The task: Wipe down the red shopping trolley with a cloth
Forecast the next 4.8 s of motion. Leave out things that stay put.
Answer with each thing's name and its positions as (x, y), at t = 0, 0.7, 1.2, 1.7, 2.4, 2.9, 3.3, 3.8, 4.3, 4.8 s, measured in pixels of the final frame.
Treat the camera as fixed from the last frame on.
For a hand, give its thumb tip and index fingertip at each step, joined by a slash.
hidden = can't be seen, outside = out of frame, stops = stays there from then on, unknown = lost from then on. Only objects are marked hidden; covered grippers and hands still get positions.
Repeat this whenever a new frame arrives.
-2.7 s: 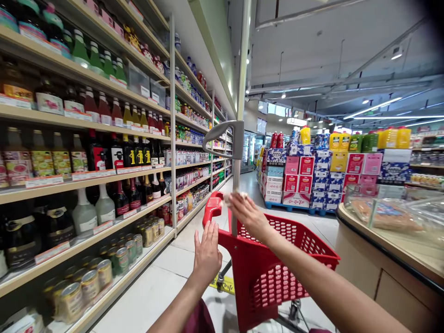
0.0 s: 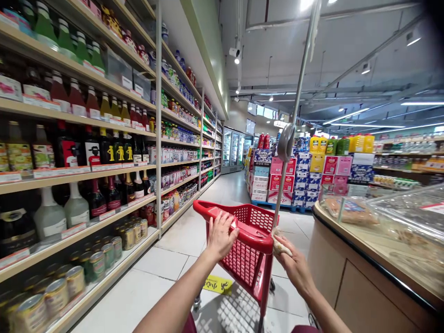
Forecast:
red shopping trolley: (244, 242) (241, 248) (239, 250) stops
small white cloth: (280, 246) (258, 226) (250, 224) (239, 219) (269, 233) (262, 227) (269, 229) (266, 230) (241, 221) (246, 227)
left hand: (238, 229)/(237, 217) (237, 231)/(233, 220) (235, 235)/(231, 222) (223, 243)/(225, 222) (218, 249)/(220, 224) (219, 249)/(220, 224) (218, 250)/(220, 224) (215, 249)/(218, 225) (244, 234)/(246, 220) (247, 232)/(247, 221)
right hand: (279, 249)/(273, 235) (263, 231)/(255, 221) (256, 239)/(249, 224) (247, 238)/(238, 223) (265, 233)/(260, 222) (257, 230)/(254, 219) (261, 229)/(259, 220) (259, 227)/(258, 219) (254, 224)/(256, 209) (267, 228)/(266, 216)

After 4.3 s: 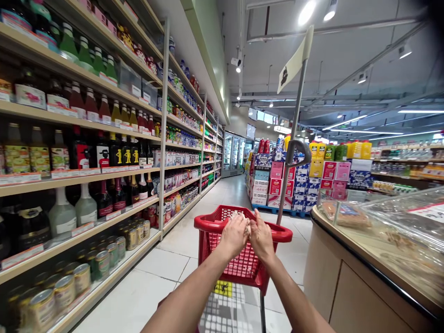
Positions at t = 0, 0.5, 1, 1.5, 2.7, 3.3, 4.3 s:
small white cloth: (241, 220) (246, 226) (246, 224) (248, 225) (208, 214) (230, 216) (230, 217)
left hand: (245, 232)/(247, 220) (247, 230)/(247, 220) (244, 232)/(243, 220) (244, 228)/(248, 221) (215, 219)/(218, 211) (231, 220)/(236, 218) (230, 224)/(235, 217)
right hand: (254, 222)/(255, 210) (266, 227)/(265, 217) (273, 233)/(271, 224) (273, 233)/(271, 224) (267, 233)/(264, 227) (262, 231)/(258, 225) (261, 231)/(258, 225)

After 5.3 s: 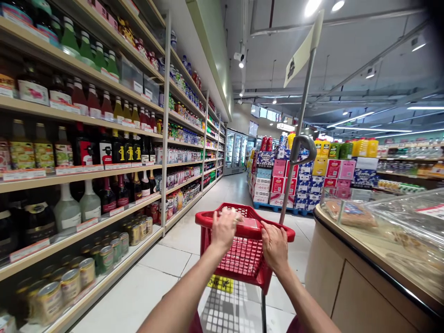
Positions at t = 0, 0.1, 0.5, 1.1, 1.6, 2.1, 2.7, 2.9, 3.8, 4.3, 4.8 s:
small white cloth: (234, 215) (245, 219) (227, 216) (248, 222) (246, 219) (250, 220) (233, 214) (208, 210) (223, 214) (216, 215) (215, 215)
left hand: (231, 222)/(236, 213) (239, 225)/(245, 217) (222, 221)/(228, 212) (243, 227)/(250, 220) (238, 224)/(245, 217) (243, 224)/(250, 219) (230, 223)/(237, 214) (211, 216)/(216, 207) (223, 220)/(228, 212) (218, 220)/(223, 211) (216, 221)/(222, 211)

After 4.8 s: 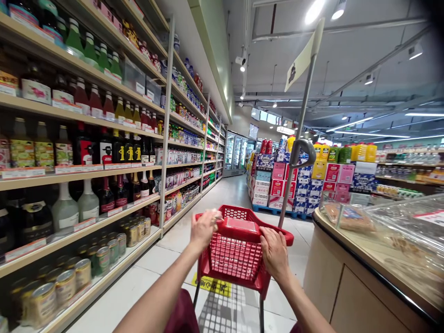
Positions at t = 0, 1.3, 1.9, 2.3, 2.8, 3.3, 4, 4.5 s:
small white cloth: (215, 217) (239, 219) (250, 219) (236, 217) (246, 219) (242, 218) (252, 218) (252, 218)
left hand: (216, 223)/(222, 213) (229, 239)/(225, 219) (231, 235)/(230, 220) (232, 232)/(230, 220) (231, 231)/(230, 220) stops
right hand: (263, 238)/(259, 229) (240, 228)/(239, 219) (254, 230)/(250, 222) (242, 230)/(238, 219) (248, 228)/(243, 219) (244, 228)/(239, 218) (257, 229)/(253, 220) (258, 229)/(252, 220)

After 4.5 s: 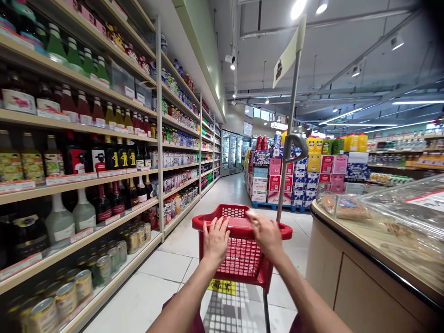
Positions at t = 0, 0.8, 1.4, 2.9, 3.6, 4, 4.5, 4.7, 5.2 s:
small white cloth: (250, 216) (247, 217) (235, 217) (253, 220) (241, 215) (246, 216) (254, 218) (237, 216) (234, 216)
right hand: (256, 226)/(251, 218) (250, 225)/(245, 216) (240, 229)/(234, 217) (257, 228)/(252, 217) (247, 229)/(239, 217) (252, 231)/(244, 217) (258, 231)/(252, 217) (247, 230)/(242, 215) (240, 229)/(233, 217)

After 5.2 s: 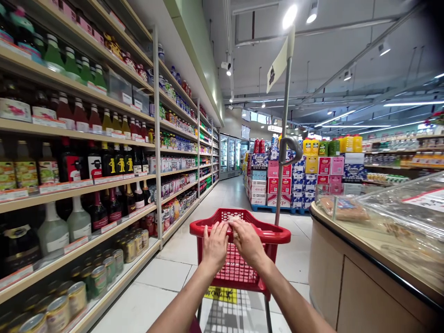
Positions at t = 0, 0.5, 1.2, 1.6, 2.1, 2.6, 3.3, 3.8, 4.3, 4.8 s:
red shopping trolley: (238, 251) (238, 250) (238, 252) (239, 250) (237, 250) (234, 246) (222, 252) (228, 256) (233, 257) (228, 258)
small white cloth: (233, 221) (233, 221) (253, 220) (229, 222) (240, 221) (258, 214) (267, 225) (271, 235) (278, 231) (257, 239)
left hand: (228, 235)/(231, 224) (228, 236)/(231, 224) (228, 236)/(231, 225) (226, 236)/(221, 224) (218, 234)/(214, 226) (230, 241)/(230, 229) (232, 250)/(230, 240) (227, 259)/(225, 248) (243, 271)/(238, 252) (237, 271)/(234, 250)
right hand: (239, 234)/(232, 222) (238, 231)/(231, 222) (255, 228)/(250, 221) (234, 229)/(228, 221) (244, 231)/(238, 223) (262, 223)/(257, 217) (274, 225)/(268, 223) (269, 238)/(264, 232) (277, 239)/(272, 230) (268, 242)/(261, 234)

